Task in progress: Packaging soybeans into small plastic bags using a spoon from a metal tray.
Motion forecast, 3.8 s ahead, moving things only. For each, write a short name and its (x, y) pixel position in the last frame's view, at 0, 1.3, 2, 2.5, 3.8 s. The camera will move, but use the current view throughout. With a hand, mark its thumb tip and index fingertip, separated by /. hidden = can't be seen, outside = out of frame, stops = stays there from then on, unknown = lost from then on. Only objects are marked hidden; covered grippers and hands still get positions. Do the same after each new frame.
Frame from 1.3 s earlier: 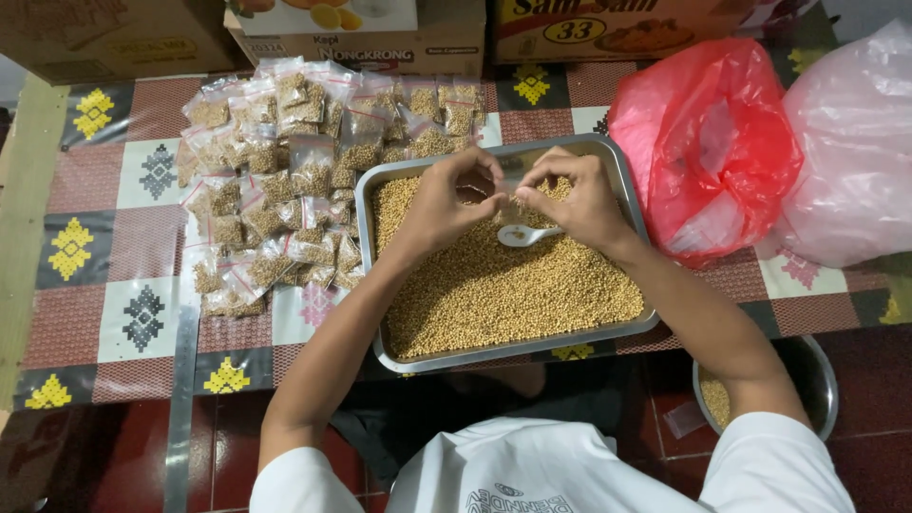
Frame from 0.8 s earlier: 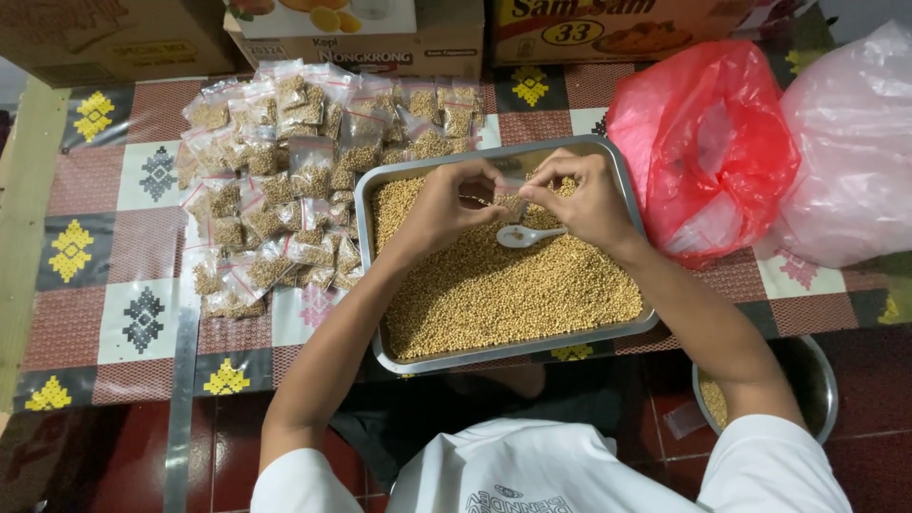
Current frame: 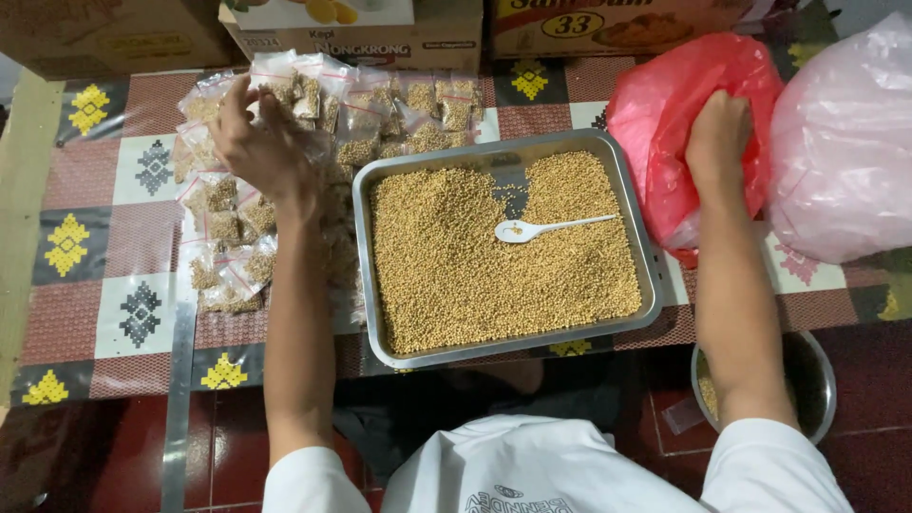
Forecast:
small clear empty zip bag: hidden (537, 155) (519, 173) (528, 183) (523, 200)
left hand: (267, 97)/(250, 77) (524, 201)/(530, 182) (518, 188)/(526, 178) (532, 202)/(537, 170) (520, 211)/(529, 179)
right hand: (724, 101)/(703, 119) (541, 175)/(551, 160) (541, 174)/(537, 165) (543, 169)/(537, 179) (525, 201)/(527, 198)

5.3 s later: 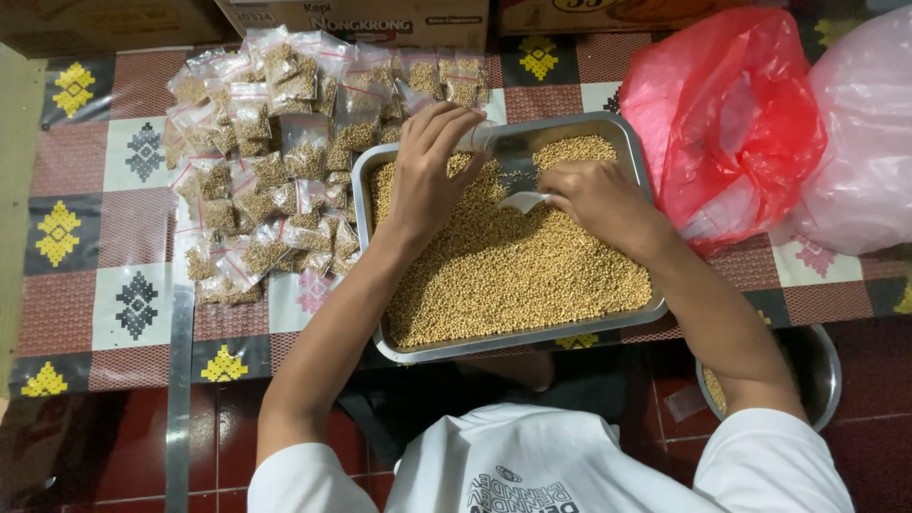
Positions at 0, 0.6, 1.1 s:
small clear empty zip bag: (475, 147) (482, 166) (486, 177)
white plastic spoon: (529, 201) (535, 211) (552, 169)
left hand: (487, 148)/(486, 113) (504, 181)/(502, 140) (507, 192)/(510, 150)
right hand: (548, 197)/(546, 189) (563, 199)/(555, 189) (595, 153)/(586, 143)

